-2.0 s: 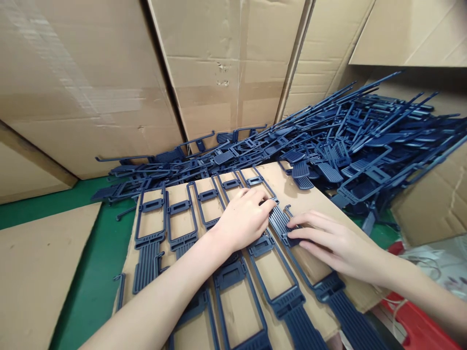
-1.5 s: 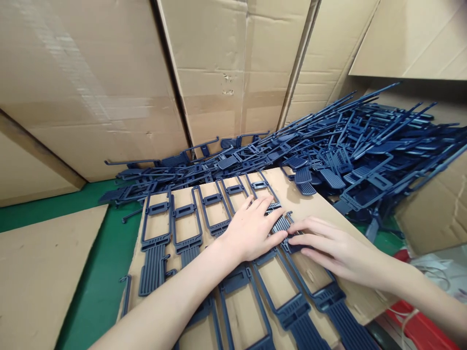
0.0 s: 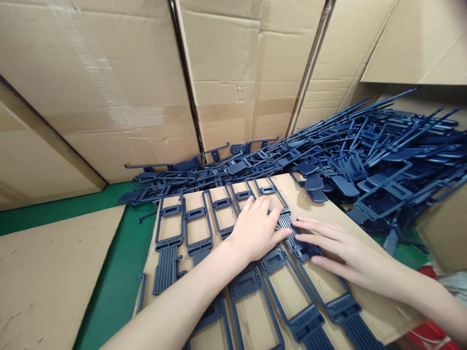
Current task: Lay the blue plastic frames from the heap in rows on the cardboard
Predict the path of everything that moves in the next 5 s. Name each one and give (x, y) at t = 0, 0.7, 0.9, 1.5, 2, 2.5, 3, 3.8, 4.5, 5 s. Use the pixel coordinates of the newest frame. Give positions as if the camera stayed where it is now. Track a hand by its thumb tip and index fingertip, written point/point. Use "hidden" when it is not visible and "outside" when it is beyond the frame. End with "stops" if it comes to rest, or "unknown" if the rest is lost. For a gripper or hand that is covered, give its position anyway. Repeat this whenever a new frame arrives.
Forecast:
left hand: (293, 232)/(282, 208) (288, 229)/(282, 200) (289, 227)/(283, 201) (285, 219)/(276, 203) (294, 235)/(283, 207) (293, 235)/(283, 208) (267, 197)/(247, 154) unknown
right hand: (315, 260)/(295, 237) (314, 258)/(294, 239) (315, 261)/(295, 239) (297, 238)/(280, 212) (298, 232)/(283, 214) (297, 230)/(285, 217) (348, 219)/(331, 200) (286, 204)/(285, 185) (323, 193)/(304, 183) (317, 190)/(302, 184)

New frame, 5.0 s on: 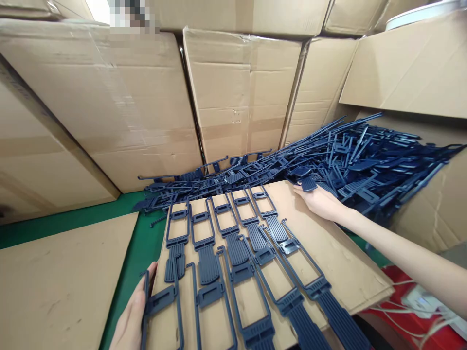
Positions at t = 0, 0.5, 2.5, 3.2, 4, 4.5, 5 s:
cardboard sheet: (257, 264) (256, 263) (247, 275) stops
blue plastic frame: (277, 280) (277, 280) (277, 280) (277, 280) (272, 289) stops
left hand: (143, 282)/(155, 266) (133, 285)/(153, 268) (127, 313)/(128, 296) (126, 307)/(119, 277) (232, 320)/(244, 277) (235, 320)/(244, 278) (237, 323)/(244, 279)
right hand: (306, 196)/(294, 191) (341, 231)/(338, 228) (316, 204)/(315, 197) (262, 223)/(257, 223) (264, 268)/(253, 258) (261, 270)/(247, 262) (260, 273)/(250, 262)

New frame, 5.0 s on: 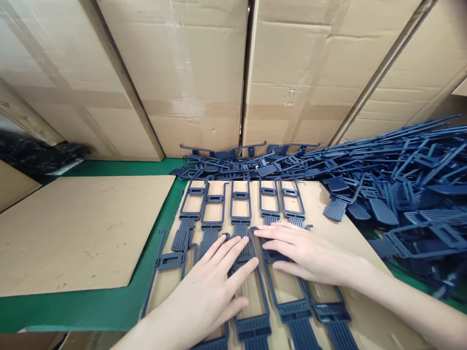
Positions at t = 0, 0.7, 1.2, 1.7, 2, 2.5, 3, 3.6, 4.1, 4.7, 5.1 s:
left hand: (243, 298)/(258, 263) (247, 300)/(256, 255) (245, 297)/(257, 256) (236, 241)/(240, 208) (234, 234)/(235, 209) (236, 237)/(238, 206) (212, 216)/(207, 197) (210, 203)/(210, 195) (213, 203)/(219, 196) (213, 203)/(213, 186) (214, 202)/(212, 183)
right hand: (276, 265)/(267, 250) (273, 243)/(264, 224) (271, 235)/(259, 223) (256, 201)/(254, 192) (255, 203)/(250, 193) (256, 204)/(250, 193) stops

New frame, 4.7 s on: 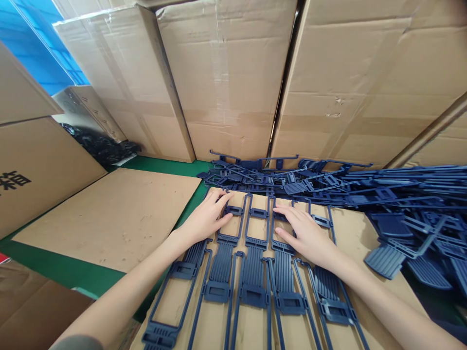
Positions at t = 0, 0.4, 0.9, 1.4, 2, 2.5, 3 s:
left hand: (231, 214)/(234, 196) (232, 213)/(233, 193) (231, 212)/(231, 191) (223, 178)/(226, 179) (289, 207)/(295, 199) (322, 260)/(322, 238) (315, 253)/(308, 234)
right hand: (279, 228)/(274, 211) (279, 228)/(274, 211) (278, 228)/(273, 210) (279, 227)/(273, 211) (301, 212)/(294, 204) (332, 195)/(321, 192) (324, 198)/(316, 201)

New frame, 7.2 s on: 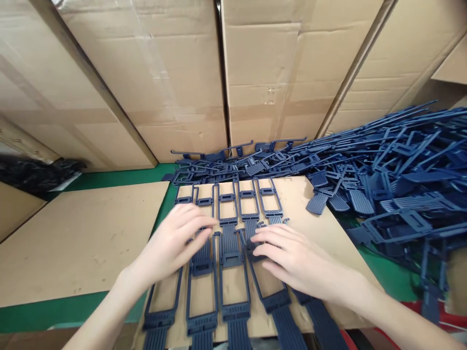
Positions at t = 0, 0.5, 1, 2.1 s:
left hand: (204, 234)/(215, 228) (246, 244)/(253, 214) (243, 244)/(252, 217) (261, 246)/(271, 224)
right hand: (267, 259)/(259, 256) (261, 259)/(249, 248) (264, 255)/(260, 246) (286, 247)/(275, 242)

